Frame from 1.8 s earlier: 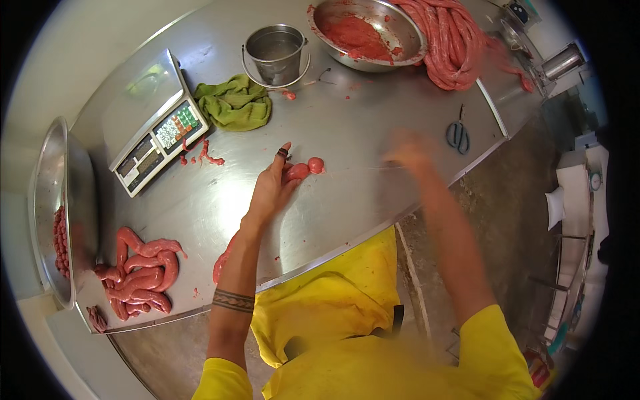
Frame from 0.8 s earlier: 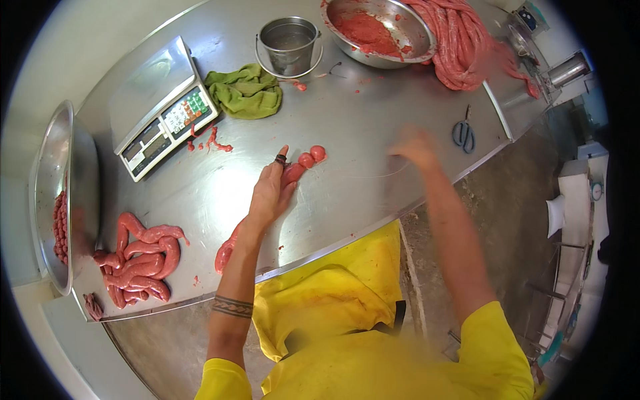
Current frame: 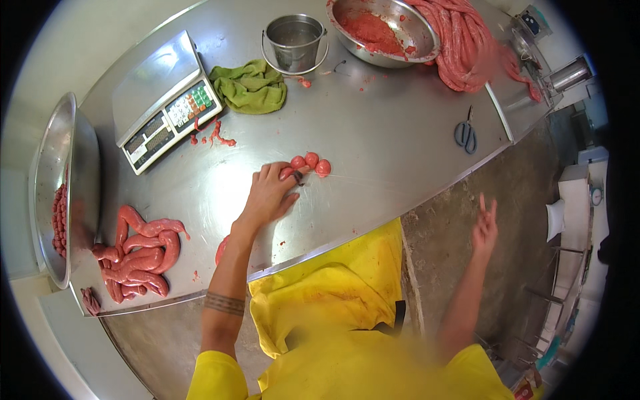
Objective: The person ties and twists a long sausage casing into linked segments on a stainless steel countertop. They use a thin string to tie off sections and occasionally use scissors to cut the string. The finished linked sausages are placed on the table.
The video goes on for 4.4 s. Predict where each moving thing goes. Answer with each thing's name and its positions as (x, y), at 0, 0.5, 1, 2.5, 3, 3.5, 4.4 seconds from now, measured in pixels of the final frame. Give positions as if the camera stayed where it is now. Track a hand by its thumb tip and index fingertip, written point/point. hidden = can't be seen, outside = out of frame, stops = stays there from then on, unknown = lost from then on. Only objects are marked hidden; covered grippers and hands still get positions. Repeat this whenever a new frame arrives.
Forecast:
red sausage tied into round links: (288, 173) (280, 178) (290, 183) (319, 143) (308, 164) (307, 160) (312, 171)
thin white string: (390, 190) (335, 234) (379, 186) (385, 185) (383, 170) (435, 252) (393, 198)
left hand: (292, 188)/(300, 169) (281, 181)/(275, 175) (280, 201)/(286, 179) (313, 162)/(323, 150) (306, 177)/(299, 146) (306, 170)/(304, 162) (304, 183)/(301, 179)
right hand: (491, 213)/(493, 198) (375, 281)/(374, 255) (462, 195)/(464, 180) (403, 226)/(421, 193) (448, 159)/(452, 154) (432, 295)/(426, 292) (488, 210)/(491, 193)

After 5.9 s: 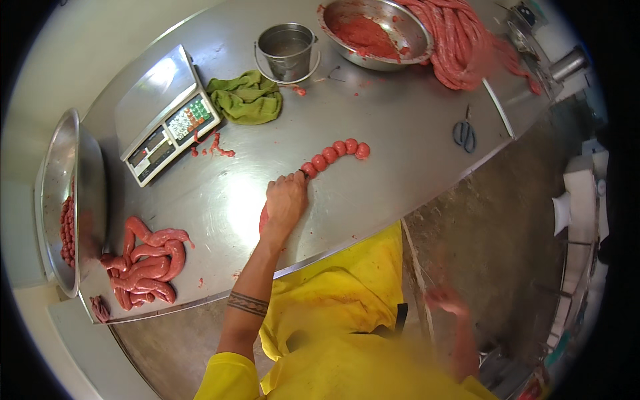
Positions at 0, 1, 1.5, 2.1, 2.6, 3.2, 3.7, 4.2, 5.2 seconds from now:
red sausage tied into round links: (310, 169) (314, 180) (314, 177) (315, 182) (321, 202) (321, 184) (308, 180) (316, 174) (304, 176)
thin white string: (405, 255) (369, 189) (409, 278) (402, 247) (394, 218) (374, 251) (361, 210) (382, 252) (422, 326)
left hand: (303, 183)/(300, 185) (309, 193)/(305, 193) (303, 192)/(301, 191) (309, 195)/(304, 196) (305, 193)/(303, 190) (318, 198)/(309, 178) (311, 195)/(305, 176) (313, 186)/(312, 167) (303, 185)/(297, 165)
right hand: (424, 298)/(420, 298) (414, 164)/(424, 142) (445, 319)/(442, 314) (328, 258)/(323, 211) (492, 221)/(500, 202) (412, 291)/(409, 271) (401, 218)/(411, 195) (427, 301)/(425, 286) (451, 315)/(447, 306)

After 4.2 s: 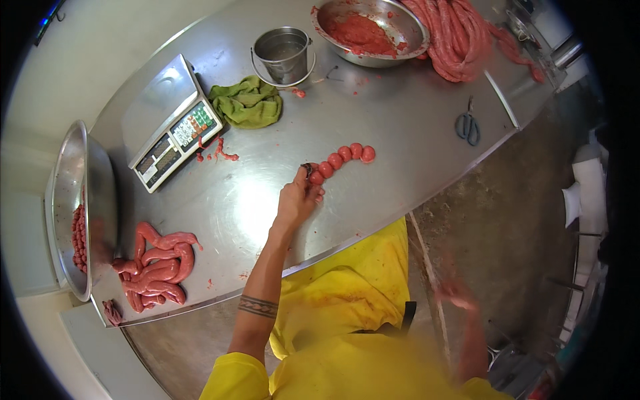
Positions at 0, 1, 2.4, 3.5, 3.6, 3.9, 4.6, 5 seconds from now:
red sausage tied into round links: (319, 174) (307, 176) (314, 190) (299, 162) (300, 163) (296, 164) (288, 169) (306, 158)
thin white string: (390, 250) (431, 323) (439, 256) (340, 194) stops
left hand: (317, 186)/(315, 167) (306, 185)/(301, 166) (291, 241)/(277, 226) (291, 166)/(278, 170) (287, 170)/(274, 175) (279, 178)/(265, 177) (231, 218)/(241, 228) (154, 208)/(182, 190)
right hand: (435, 298)/(434, 283) (460, 312)/(455, 303) (494, 222)/(496, 214) (354, 135)/(350, 123) (354, 135)/(350, 124) (355, 132)/(350, 120) (350, 132)/(346, 120) (354, 143)/(358, 110)

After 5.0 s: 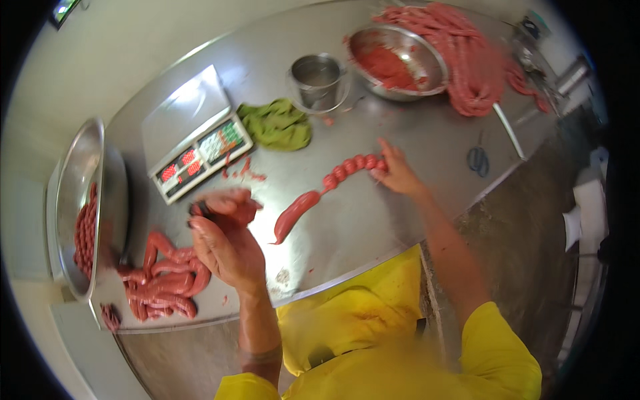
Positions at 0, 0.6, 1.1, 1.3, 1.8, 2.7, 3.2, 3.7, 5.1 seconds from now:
thin white string: (365, 225) (364, 216) (448, 275) (431, 270) (373, 224) (391, 208) (466, 307) (427, 281) (412, 264)
left hand: (196, 222)/(226, 207) (321, 195)/(325, 183) (320, 206)/(323, 200) (318, 206)/(323, 200) (319, 206)/(321, 197) (321, 206)/(324, 198) (318, 208)/(326, 200) (310, 203)/(315, 198) (310, 222)/(312, 221)
right hand: (375, 172)/(380, 141) (395, 237)/(400, 218) (488, 303)/(484, 306) (486, 291)/(482, 280) (413, 246)/(421, 240) (444, 220)/(449, 207) (489, 316)/(486, 319) (480, 312)/(477, 312) (494, 284)/(496, 274)

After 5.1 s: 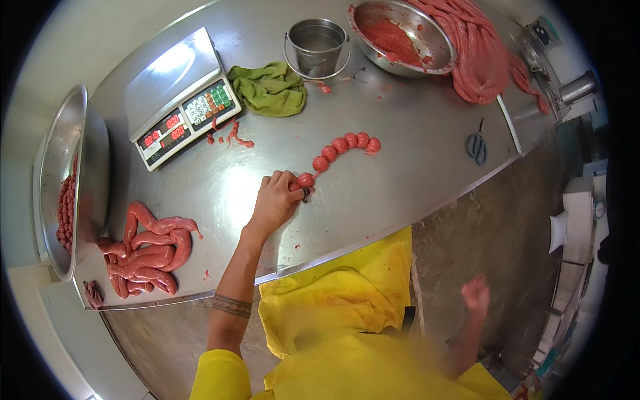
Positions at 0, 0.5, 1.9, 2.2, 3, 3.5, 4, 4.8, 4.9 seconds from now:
red sausage tied into round links: (322, 162) (318, 174) (319, 178) (311, 192) (317, 187) (281, 200) (330, 189) (300, 189) (306, 187)
thin white string: (400, 245) (297, 223) (389, 276) (384, 200) (411, 219) (398, 171) (424, 255) (348, 250) (417, 254)
left hand: (298, 194)/(301, 193) (287, 187)/(278, 178) (294, 208)/(292, 207) (287, 218)/(277, 196) (281, 208)/(290, 192) (283, 208)/(289, 195) (278, 201)/(281, 197) (268, 202)/(262, 199) (271, 202)/(264, 199)
right hand: (481, 275)/(483, 265) (303, 247)/(301, 211) (462, 321)/(459, 318) (459, 174)/(460, 158) (510, 238)/(519, 217) (415, 172)/(433, 139) (495, 293)/(494, 284) (408, 276)/(403, 259) (449, 276)/(444, 271)

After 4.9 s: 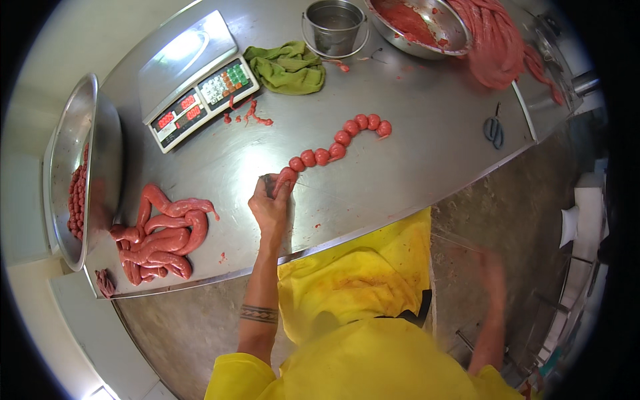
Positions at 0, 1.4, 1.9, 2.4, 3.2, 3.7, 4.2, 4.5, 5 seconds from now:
red sausage tied into round links: (337, 151) (332, 141) (444, 125) (444, 125) (348, 136) (324, 150) (324, 148) (325, 149) (318, 156)
thin white string: (435, 237) (392, 191) (390, 187) (403, 194) (390, 201) (322, 231) (351, 203) (363, 199) (376, 192)
left hand: (289, 182)/(283, 178) (282, 192)/(288, 204) outside (357, 208)/(364, 200) (275, 170)/(280, 174) (308, 238)/(312, 226) (287, 187)/(277, 189) (273, 187)/(273, 192) (239, 174)/(238, 162)
right hand: (467, 260)/(462, 255) (315, 158)/(295, 148) (417, 210)/(412, 186) (428, 189)/(423, 177) (480, 214)/(473, 213) (370, 244)/(359, 244) (420, 204)/(414, 202) (463, 204)/(458, 197) (474, 184)/(471, 176)

